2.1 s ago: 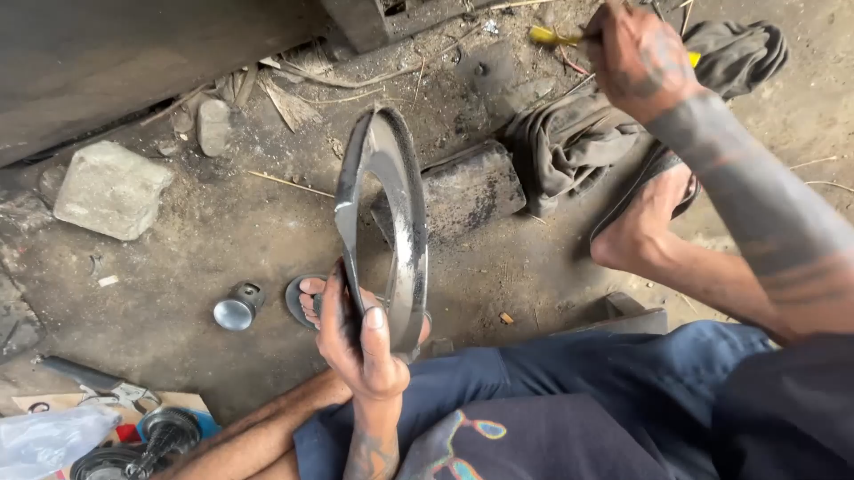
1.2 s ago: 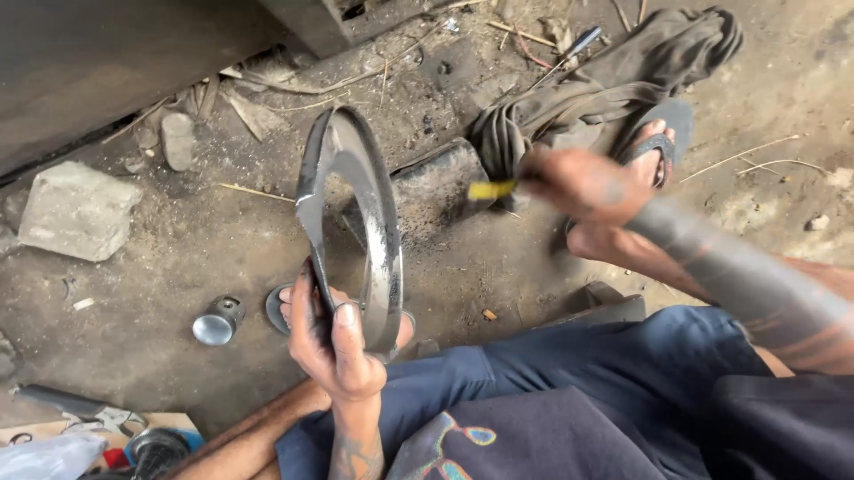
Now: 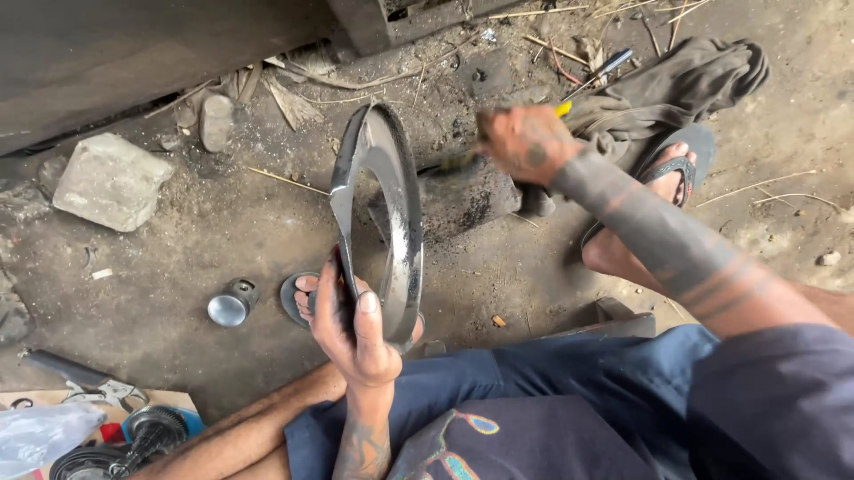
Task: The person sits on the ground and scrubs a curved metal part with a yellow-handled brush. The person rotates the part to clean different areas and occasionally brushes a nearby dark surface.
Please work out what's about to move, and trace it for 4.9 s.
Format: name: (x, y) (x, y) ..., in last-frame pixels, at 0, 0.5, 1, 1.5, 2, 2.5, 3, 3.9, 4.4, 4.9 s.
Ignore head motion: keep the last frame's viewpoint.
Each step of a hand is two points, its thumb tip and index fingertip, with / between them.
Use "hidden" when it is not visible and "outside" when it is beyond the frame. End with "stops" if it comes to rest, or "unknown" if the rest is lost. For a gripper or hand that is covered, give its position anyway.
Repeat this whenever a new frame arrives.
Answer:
curved metal ring cover: (378, 227) (380, 229) (368, 238) (365, 241) (363, 237) (368, 241) (385, 257) (360, 252) stops
yellow-handled wire brush: (494, 143) (523, 119) (418, 25) outside outside outside outside outside outside outside
left hand: (370, 303)/(344, 254) (369, 294)/(344, 247) (351, 294)/(337, 250) (352, 299)/(341, 250) (355, 299)/(346, 249) (369, 295)/(355, 247) (393, 315)/(370, 261) (361, 310)/(352, 254) (352, 306)/(340, 254) (335, 307)/(327, 258)
right hand: (486, 152)/(502, 138) (512, 107)/(529, 130) (425, 46)/(435, 26) outside outside outside outside outside outside/(501, 2) outside

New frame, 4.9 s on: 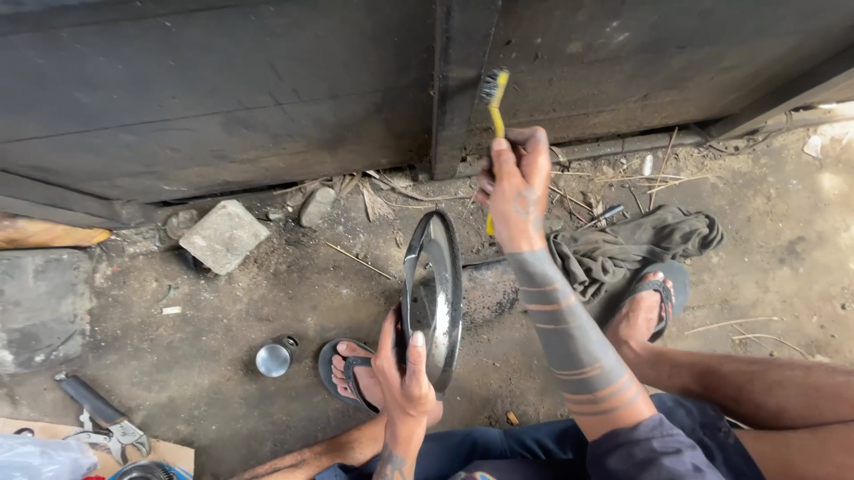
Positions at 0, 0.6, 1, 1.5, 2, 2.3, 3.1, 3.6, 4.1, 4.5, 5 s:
curved metal ring cover: (432, 299) (432, 296) (432, 301) (423, 302) (425, 299) (424, 304) (419, 308) (427, 315) (417, 308) (409, 311) (406, 309)
yellow-handled wire brush: (498, 144) (488, 125) (502, 145) (481, 108) (474, 122) (470, 160) (482, 106) (434, 178) (479, 74) (418, 92) (527, 131)
left hand: (414, 335)/(405, 303) (411, 331)/(403, 303) (410, 339)/(405, 309) (397, 338)/(394, 305) (399, 332)/(398, 303) (395, 340)/(391, 308) (390, 343)/(380, 317) (402, 341)/(395, 317) (389, 346)/(374, 323) (381, 340)/(370, 323) (376, 342)/(374, 317)
right hand: (499, 142)/(501, 146) (488, 143)/(487, 148) (501, 158)/(506, 138) (476, 124)/(483, 100) (465, 144)/(474, 122) (464, 172)/(468, 153) (485, 121)/(474, 117) (439, 196)/(432, 180) (470, 93)/(487, 62) (417, 124)/(403, 130) (529, 132)/(522, 107)

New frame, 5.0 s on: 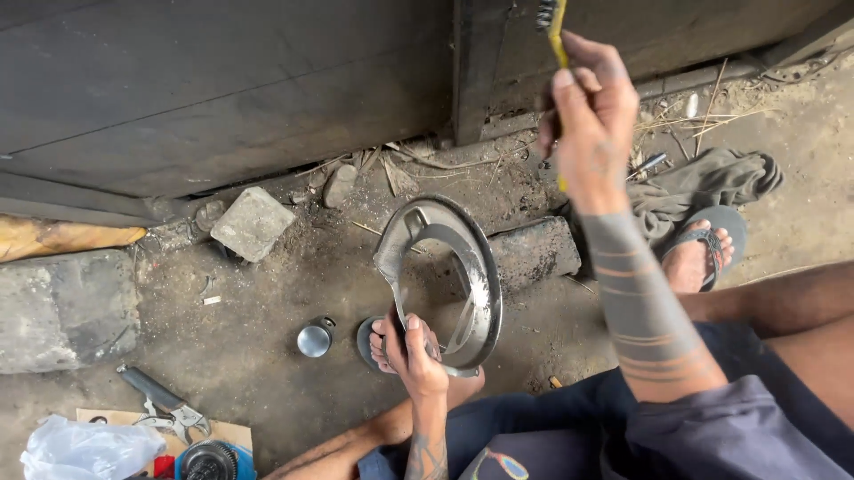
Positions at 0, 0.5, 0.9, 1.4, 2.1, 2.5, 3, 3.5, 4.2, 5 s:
yellow-handled wire brush: (562, 73) (587, 15) outside (561, 23) (533, 59) (468, 91) (515, 10) outside (559, 132) (504, 93)
left hand: (412, 318)/(407, 293) (416, 313)/(410, 291) (419, 310)/(411, 281) (417, 309)/(410, 280) (421, 312)/(413, 286) (419, 314)/(406, 284) (414, 312)/(400, 291) (413, 317)/(408, 292) (411, 315)/(417, 310) (419, 302)/(413, 275)
right hand: (564, 73)/(554, 45) (597, 19)/(570, 1) (601, 7)/outside outside/(601, 2) outside outside/(520, 1) (515, 33)/(512, 2) outside (565, 118)/(562, 106) (517, 101)/(510, 77)

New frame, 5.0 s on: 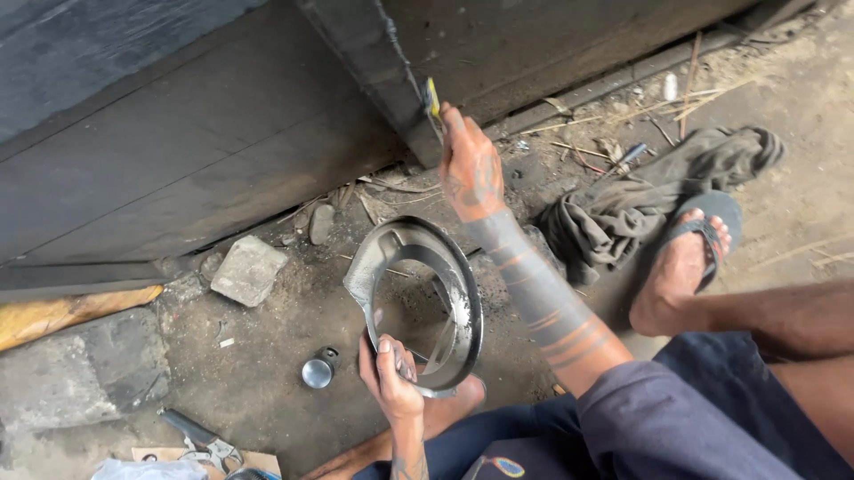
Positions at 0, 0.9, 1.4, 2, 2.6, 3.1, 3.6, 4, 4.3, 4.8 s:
curved metal ring cover: (415, 304) (414, 309) (407, 308) (426, 267) (433, 276) (430, 279) (433, 279) (432, 284) (430, 283) (428, 275)
yellow-handled wire brush: (439, 128) (395, 122) (520, 169) (494, 295) (506, 302) (503, 315) (497, 319) (504, 282) (498, 263) (501, 269)
left hand: (385, 341)/(381, 312) (391, 348)/(384, 317) (390, 348)/(388, 317) (421, 323)/(403, 283) (428, 344)/(408, 305) (430, 346)/(400, 318) (425, 351)/(404, 311) (424, 353)/(404, 312) (424, 359)/(404, 318) (427, 344)/(400, 322)
right hand: (453, 133)/(442, 112) (403, 132)/(402, 133) (522, 175)/(525, 166) (485, 300)/(483, 296) (501, 307)/(478, 291) (492, 320)/(484, 323) (476, 328)/(465, 328) (484, 291)/(473, 293) (472, 276)/(474, 281) (476, 285)/(480, 295)

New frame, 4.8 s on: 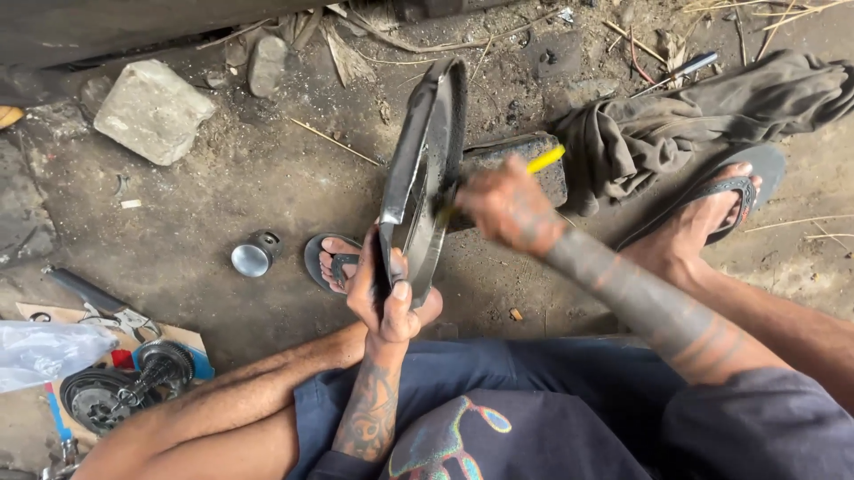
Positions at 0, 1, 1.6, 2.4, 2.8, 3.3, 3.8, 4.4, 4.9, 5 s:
curved metal ring cover: (422, 184) (412, 195) (415, 192) (405, 194) (403, 186) (427, 207) (411, 197) (406, 200) (421, 194) (420, 202)
yellow-handled wire brush: (500, 184) (512, 174) (498, 191) (492, 147) (498, 188) (497, 177) (483, 216) (485, 210) (493, 169) (479, 218)
left hand: (404, 274)/(374, 243) (392, 280)/(377, 224) (389, 272)/(381, 217) (381, 268)/(392, 223) (378, 267)/(382, 220) (406, 294)/(386, 231) (393, 280)/(389, 230) (383, 278)/(381, 231) (389, 295)/(378, 233) (384, 290)/(371, 228)
right hand: (467, 198)/(467, 211) (479, 188)/(478, 196) (460, 211)/(461, 218) (459, 181)/(469, 186) (461, 193)/(460, 201) (461, 204)/(477, 208) (451, 252)/(447, 254) (455, 245)/(459, 240) (459, 208)/(461, 200) (443, 262)/(446, 258)

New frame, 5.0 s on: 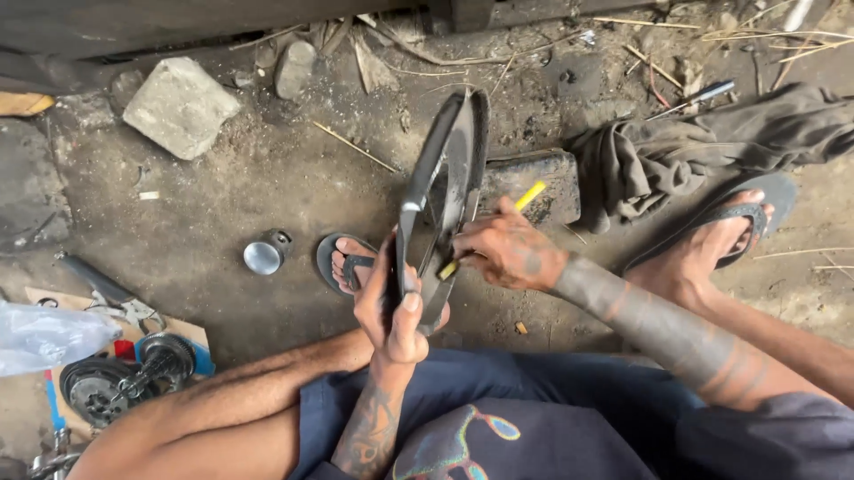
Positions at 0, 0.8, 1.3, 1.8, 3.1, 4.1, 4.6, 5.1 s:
curved metal ring cover: (442, 209) (458, 220) (458, 218) (457, 215) (452, 213) (452, 216) (456, 214) (455, 208)
yellow-handled wire brush: (492, 229) (509, 198) (501, 237) (491, 255) (509, 226) (512, 249) (528, 246) (546, 223)
left hand: (401, 294)/(391, 232) (432, 316)/(412, 249) (429, 314)/(411, 244) (431, 315)/(413, 248) (430, 305)/(410, 242) (434, 307)/(412, 240) (438, 312)/(413, 248) (430, 306)/(411, 244)
right hand: (454, 271)/(458, 267) (474, 225)/(476, 226) (466, 261)/(467, 265) (458, 276)/(454, 271) (467, 243)/(474, 252) (479, 256)/(480, 266) (491, 249)/(495, 255) (507, 222)/(505, 230)

